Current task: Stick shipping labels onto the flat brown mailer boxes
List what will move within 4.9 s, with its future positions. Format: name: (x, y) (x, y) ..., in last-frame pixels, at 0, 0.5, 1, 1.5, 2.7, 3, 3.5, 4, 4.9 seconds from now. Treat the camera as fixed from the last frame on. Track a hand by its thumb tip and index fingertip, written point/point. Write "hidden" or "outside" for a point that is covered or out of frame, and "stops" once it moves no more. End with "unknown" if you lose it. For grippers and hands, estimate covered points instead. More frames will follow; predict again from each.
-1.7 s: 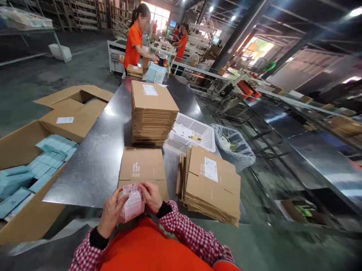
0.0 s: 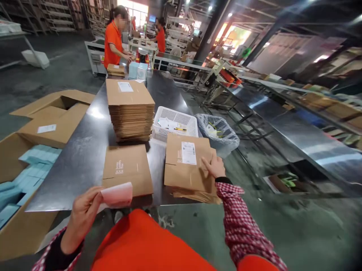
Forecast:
strip of shipping labels on backing paper: (116, 196) (110, 198) (114, 199) (113, 204) (114, 202) (105, 190) (110, 199) (118, 205) (116, 203)
flat brown mailer box: (171, 167) (194, 167) (194, 167) (194, 167) hidden hidden hidden hidden hidden
flat brown mailer box: (127, 170) (127, 170) (127, 170) (127, 170) (191, 165) stops
white shipping label: (168, 157) (193, 157) (193, 157) (193, 157) hidden hidden hidden hidden hidden
white shipping label: hidden hidden (119, 194) (132, 165) (185, 157) stops
white shipping label: hidden hidden hidden hidden hidden hidden (113, 193) (131, 163) (130, 165)
left hand: (104, 193)/(110, 193) (103, 192)/(99, 179) (108, 189)/(109, 185) (107, 197)/(112, 196) (100, 202)/(107, 200) (85, 180)/(84, 169) (109, 192)/(107, 187) (108, 202)/(111, 201) (106, 197)/(110, 199)

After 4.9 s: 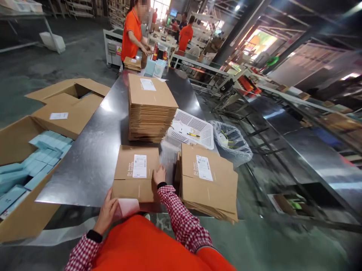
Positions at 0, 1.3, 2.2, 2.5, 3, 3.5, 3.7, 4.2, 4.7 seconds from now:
strip of shipping labels on backing paper: (127, 208) (127, 211) (125, 210) (125, 208) (122, 202) (132, 211) (126, 210) (124, 213) (118, 219)
flat brown mailer box: (137, 174) (212, 177) (212, 177) (212, 177) (212, 177) hidden hidden hidden hidden
flat brown mailer box: hidden (139, 174) (139, 174) (139, 174) (139, 173) (207, 177) stops
white shipping label: (140, 166) (210, 167) (210, 167) (210, 167) (210, 167) hidden hidden hidden hidden
white shipping label: hidden (125, 202) (140, 167) (139, 166) (140, 163) (200, 167) stops
white shipping label: hidden hidden hidden hidden hidden hidden hidden (124, 207) (140, 166)
left hand: (117, 200)/(120, 202) (125, 202)/(123, 195) (118, 204)/(123, 204) (117, 203)/(122, 200) (112, 199)/(114, 198) (115, 204)/(119, 203) (112, 198)/(108, 182) (122, 198)/(117, 192) (117, 208)/(119, 209)
right hand: (157, 169)/(160, 166) (128, 201)/(128, 196) (140, 165)/(147, 155) (141, 166)/(145, 159) (165, 170)/(168, 160) (175, 207)/(166, 186) (132, 215)/(126, 211) (128, 198)/(127, 201) (140, 164)/(142, 159)

